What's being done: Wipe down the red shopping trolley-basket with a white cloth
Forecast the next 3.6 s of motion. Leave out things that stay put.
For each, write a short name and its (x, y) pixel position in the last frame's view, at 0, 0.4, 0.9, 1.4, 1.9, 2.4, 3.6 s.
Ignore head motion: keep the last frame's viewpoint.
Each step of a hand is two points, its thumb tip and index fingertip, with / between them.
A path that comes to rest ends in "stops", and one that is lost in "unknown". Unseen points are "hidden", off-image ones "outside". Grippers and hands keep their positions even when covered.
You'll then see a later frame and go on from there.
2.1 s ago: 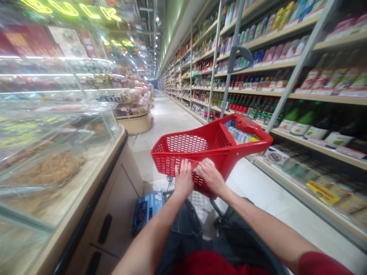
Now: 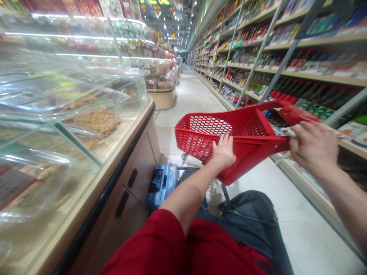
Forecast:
red shopping trolley-basket: (234, 139) (234, 139) (237, 139) (241, 140) (251, 145) (254, 146) (260, 145)
white cloth: (291, 132) (294, 132) (283, 135) (260, 137) (288, 142) (272, 144) hidden
left hand: (234, 154)/(233, 135) (235, 156)/(235, 137) (235, 157)/(234, 138) (233, 157)/(233, 139) (236, 160)/(235, 143) (232, 160)/(229, 143) (250, 157)/(251, 142)
right hand: (290, 137)/(287, 127) (294, 136)/(292, 129) (286, 139)/(284, 131) (266, 143)/(262, 134) (290, 145)/(291, 138) (272, 149)/(271, 141) (249, 151)/(251, 137)

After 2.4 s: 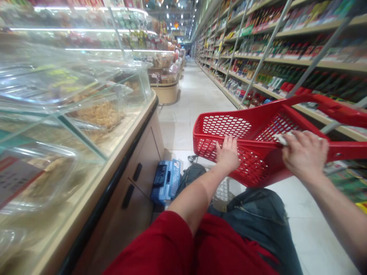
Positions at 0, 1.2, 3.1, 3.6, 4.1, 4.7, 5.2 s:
red shopping trolley-basket: (261, 141) (268, 141) (249, 138) (254, 139) (255, 140) (273, 145) (274, 143)
white cloth: (281, 139) hidden (232, 144) (232, 143) (231, 143) (244, 144) (233, 136)
left hand: (237, 156)/(234, 139) (256, 152)/(258, 137) (160, 171)/(161, 173) (162, 170)/(163, 172) (188, 155)/(182, 150) (246, 153)/(248, 141) (229, 148)/(237, 144)
right hand: (280, 145)/(280, 136) (255, 147)/(259, 132) (234, 150)/(231, 140) (234, 151)/(231, 140) (234, 151)/(232, 140) (267, 151)/(264, 142) (261, 154)/(260, 141)

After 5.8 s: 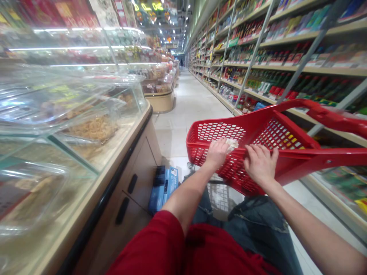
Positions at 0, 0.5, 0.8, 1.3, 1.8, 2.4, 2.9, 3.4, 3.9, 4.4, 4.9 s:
red shopping trolley-basket: (258, 147) (259, 147) (260, 146) (258, 147) (253, 143) (248, 137) (254, 135) (252, 135) (247, 133) (247, 132) (243, 131)
white cloth: (231, 144) (229, 144) (217, 143) (213, 141) (208, 137) (205, 133) (219, 133) (218, 130) (212, 137) (235, 134) (272, 128)
left hand: (230, 150)/(230, 146) (228, 149)/(228, 144) (213, 147)/(214, 142) (214, 147)/(214, 142) (206, 141)/(207, 138) (204, 135)/(205, 132) (215, 137)/(216, 134) (211, 143)/(211, 129) (206, 146)/(201, 131) (209, 141)/(203, 131) (209, 141)/(204, 130)
right hand: (248, 157)/(246, 145) (247, 157)/(246, 146) (247, 157)/(245, 146) (246, 157)/(245, 146) (244, 155)/(242, 143) (243, 150)/(241, 139) (245, 147)/(244, 136) (208, 140)/(208, 130) (216, 138)/(211, 133) (238, 138)/(231, 133) (275, 133)/(269, 126)

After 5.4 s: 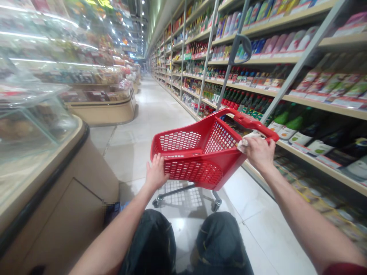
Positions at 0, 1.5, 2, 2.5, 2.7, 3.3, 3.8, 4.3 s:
red shopping trolley-basket: (204, 151) hidden (202, 152) (198, 161) (200, 160) stops
white cloth: (245, 142) hidden (221, 150) (225, 157) (249, 151) (241, 155) (199, 174) (200, 169)

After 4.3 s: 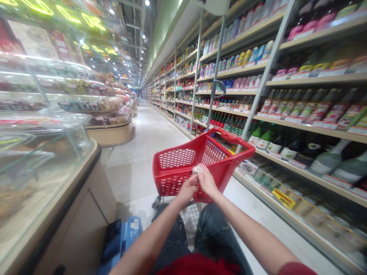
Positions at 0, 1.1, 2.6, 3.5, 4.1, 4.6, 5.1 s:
red shopping trolley-basket: (198, 166) (200, 167) (199, 164) (202, 165) stops
white cloth: (197, 171) (190, 170) (194, 167) (178, 174) (178, 173) (177, 176) (187, 188)
left hand: (197, 190)/(202, 175) (175, 189)/(175, 173) (168, 190)/(166, 174) (177, 191)/(174, 176) (173, 190)/(172, 174) (171, 188)/(170, 172) unknown
right hand: (200, 171)/(197, 163) (194, 174)/(189, 166) (199, 172)/(194, 164) (183, 181)/(178, 173) (180, 178)/(175, 173) (179, 186)/(175, 182) (192, 192)/(187, 184)

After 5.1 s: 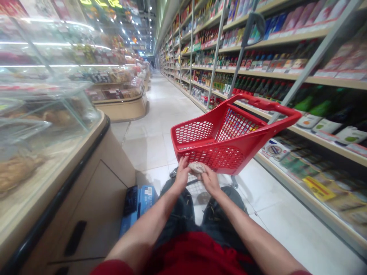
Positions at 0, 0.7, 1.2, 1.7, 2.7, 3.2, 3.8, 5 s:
white cloth: (197, 168) (193, 175) (191, 177) (197, 147) (212, 156) (228, 149) (240, 145) (244, 138)
right hand: (202, 173)/(196, 164) (196, 171)/(196, 170) (192, 185)/(189, 172) (198, 155)/(192, 149) (214, 163)/(209, 157) (227, 157)/(224, 149) (242, 154)/(238, 145) (243, 148)/(241, 137)

